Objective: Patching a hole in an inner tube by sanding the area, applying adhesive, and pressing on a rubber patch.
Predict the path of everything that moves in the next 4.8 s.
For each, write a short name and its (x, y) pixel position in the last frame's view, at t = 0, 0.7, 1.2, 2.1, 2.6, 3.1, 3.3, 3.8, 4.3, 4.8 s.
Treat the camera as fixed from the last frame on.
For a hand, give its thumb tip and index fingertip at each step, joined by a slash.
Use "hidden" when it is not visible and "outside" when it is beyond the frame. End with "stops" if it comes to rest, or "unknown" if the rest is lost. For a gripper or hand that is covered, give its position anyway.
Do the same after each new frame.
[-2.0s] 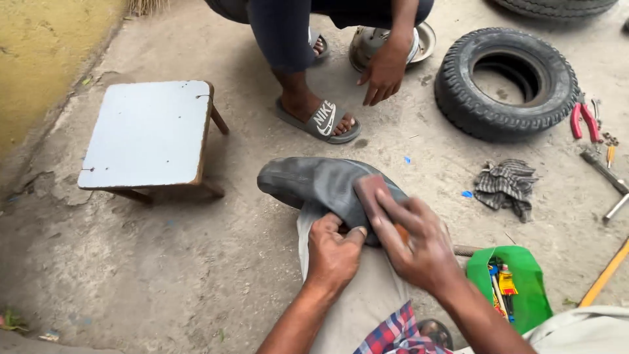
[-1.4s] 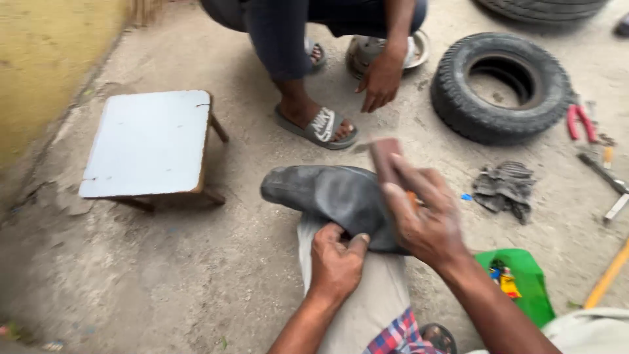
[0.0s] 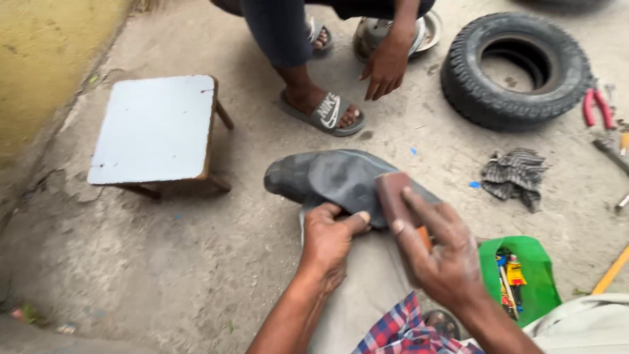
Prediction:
black rubber inner tube: (346, 184) (329, 186) (330, 194) (336, 191) (324, 191) (340, 190) (330, 182) (335, 185) (355, 193) (355, 189)
reddish-brown sandpaper block: (400, 206) (372, 170) (393, 165) (384, 200) (374, 164) (414, 191) (377, 182) (379, 153) (428, 190) (406, 226)
left hand: (368, 215)/(369, 207) (362, 221)/(363, 217) (355, 221)/(353, 206) (367, 225)/(372, 229) (361, 224)/(367, 228) (370, 225)/(373, 228) (366, 221)/(368, 230) (373, 219)/(380, 224) (385, 230)/(389, 232) (380, 227)/(381, 236)
right hand: (405, 222)/(414, 188) (367, 186)/(375, 158) (387, 182)/(397, 151) (376, 214)/(383, 186) (366, 181)/(376, 149) (401, 218)/(413, 181) (369, 202)/(376, 169) (384, 188)/(389, 152) (422, 212)/(432, 176) (400, 254)/(405, 216)

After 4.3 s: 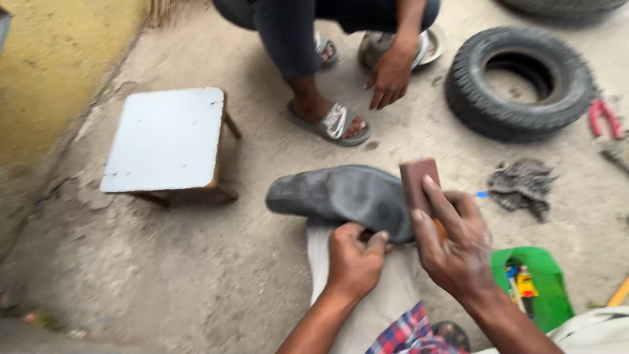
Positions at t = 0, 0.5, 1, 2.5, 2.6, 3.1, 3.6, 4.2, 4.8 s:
black rubber inner tube: (354, 197) (354, 193) (336, 190) (347, 192) (349, 191) (351, 190) (343, 187) (337, 201) (331, 200)
reddish-brown sandpaper block: (425, 193) (404, 229) (381, 193) (415, 203) (409, 215) (398, 234) (387, 207) (406, 182) (380, 211)
left hand: (384, 233)/(388, 235) (379, 231)/(380, 239) (372, 230)/(376, 235) (344, 197)/(363, 201) (346, 198)/(362, 197) (357, 203)/(375, 203) (355, 201)/(374, 209) (354, 214)/(371, 213) (353, 217)/(370, 221)
right hand: (419, 215)/(428, 179) (398, 256)/(402, 219) (376, 217)/(378, 182) (417, 224)/(421, 190) (407, 252)/(413, 210) (395, 249)/(405, 208) (376, 232)/(383, 192) (397, 194)/(411, 162) (371, 223)/(376, 190)

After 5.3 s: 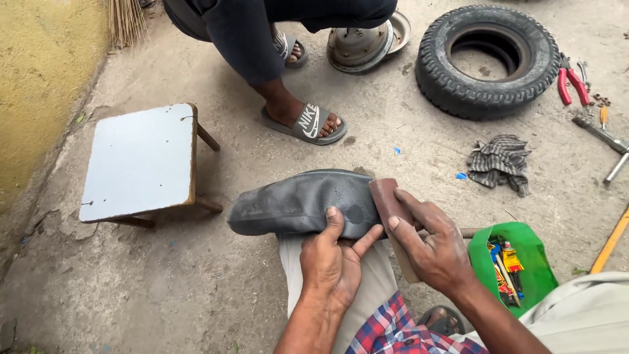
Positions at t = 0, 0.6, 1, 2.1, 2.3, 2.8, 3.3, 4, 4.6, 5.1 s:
black rubber inner tube: (322, 200) (333, 197) (334, 198) (341, 194) (321, 198) (340, 205) (329, 198) (332, 194) (322, 199) (323, 203)
reddish-brown sandpaper block: (393, 210) (392, 219) (392, 234) (391, 226) (388, 168) (422, 214) (395, 220) (410, 189) (377, 185) (386, 172)
left hand: (332, 206)/(344, 203) (356, 206)/(351, 193) (361, 203)/(362, 194) (341, 203)/(357, 196) (340, 204)/(357, 194) (361, 209)/(358, 202) (357, 209)/(360, 196) (357, 203)/(355, 191) (347, 207)/(357, 195) (337, 211)/(356, 200)
right hand: (396, 219)/(403, 190) (393, 230)/(402, 193) (387, 230)/(395, 192) (384, 246)/(384, 218) (389, 187)/(394, 155) (411, 237)/(417, 205) (396, 242)/(396, 208) (412, 207)/(414, 176) (374, 207)/(376, 175) (377, 199)/(384, 166)

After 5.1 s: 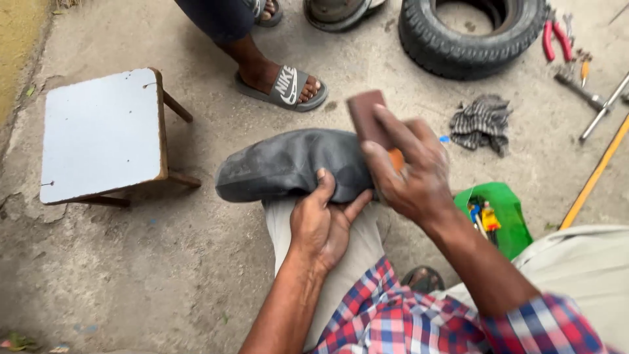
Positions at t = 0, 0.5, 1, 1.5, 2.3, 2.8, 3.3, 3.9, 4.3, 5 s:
black rubber inner tube: (310, 162) (332, 162) (310, 158) (310, 161) (315, 167) (338, 155) (325, 161) (322, 161) (310, 165) (315, 161)
reddish-brown sandpaper block: (375, 124) (406, 182) (377, 166) (379, 119) (382, 133) (389, 158) (374, 167) (364, 178) (351, 154) (363, 180)
left hand: (324, 170)/(345, 158) (344, 169)/(351, 155) (331, 164)/(347, 156) (335, 165)/(346, 155) (335, 171)/(349, 159) (305, 158)/(331, 154) (347, 187)/(348, 183) (348, 192)/(354, 198) (343, 198)/(349, 201) (344, 193)/(350, 194)
right hand: (367, 154)/(373, 118) (401, 193)/(411, 156) (371, 181)/(378, 142) (370, 136)/(385, 97) (376, 147)/(383, 110) (388, 175)/(397, 137) (367, 192)/(376, 153) (355, 197)/(357, 163) (347, 173)/(352, 140) (356, 201)/(360, 164)

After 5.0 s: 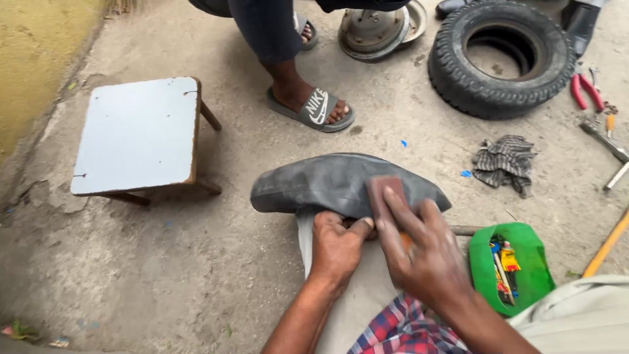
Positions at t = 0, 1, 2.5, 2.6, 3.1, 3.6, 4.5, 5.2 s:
black rubber inner tube: (346, 185) (345, 189) (346, 188) (356, 192) (352, 189) (353, 188) (365, 180) (356, 190)
reddish-brown sandpaper block: (392, 209) (415, 163) (386, 150) (427, 164) (414, 193) (429, 168) (410, 225) (423, 187)
left hand: (372, 220)/(377, 221) (372, 220)/(376, 216) (376, 224)/(379, 226) (375, 227)/(378, 218) (339, 187)/(350, 187) (356, 191)/(369, 191) (373, 193)/(383, 191) (373, 202)/(380, 199)
right hand: (384, 228)/(390, 193) (407, 183)/(418, 148) (382, 176)/(391, 142) (422, 178)/(434, 147) (412, 208)/(421, 176) (416, 183)/(434, 145) (407, 234)/(416, 197) (410, 204)/(423, 169)

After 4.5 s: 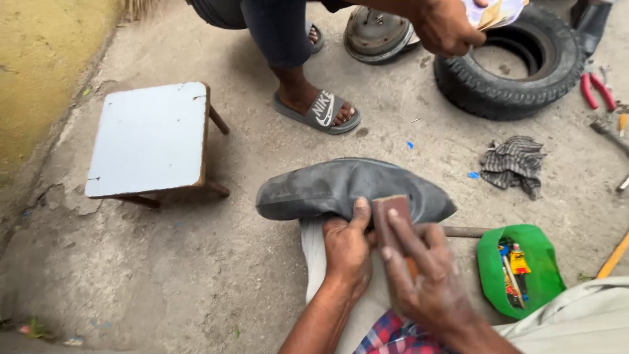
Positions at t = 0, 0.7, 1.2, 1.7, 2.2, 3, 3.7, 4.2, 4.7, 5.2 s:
black rubber inner tube: (352, 189) (343, 198) (344, 198) (332, 202) (340, 205) (347, 200) (354, 204) (343, 201) (332, 203) (335, 208)
reddish-brown sandpaper block: (396, 230) (407, 193) (392, 232) (379, 189) (423, 183) (392, 235) (413, 220) (390, 220) (372, 183) (398, 183)
left hand: (360, 200)/(369, 199) (360, 210)/(367, 206) (361, 210)/(374, 206) (345, 210)/(352, 204) (319, 202)/(337, 202) (371, 238)/(370, 223) (380, 238)/(378, 235) (372, 238)/(375, 239) (366, 239)/(366, 238) (365, 237)/(371, 230)
right hand: (393, 239)/(400, 203) (395, 210)/(406, 175) (387, 252)/(392, 214) (373, 202)/(381, 174) (418, 192)/(429, 162) (391, 258)/(393, 224) (411, 239)/(416, 206) (390, 241)/(392, 209) (370, 205)/(374, 179) (394, 196)/(403, 165)

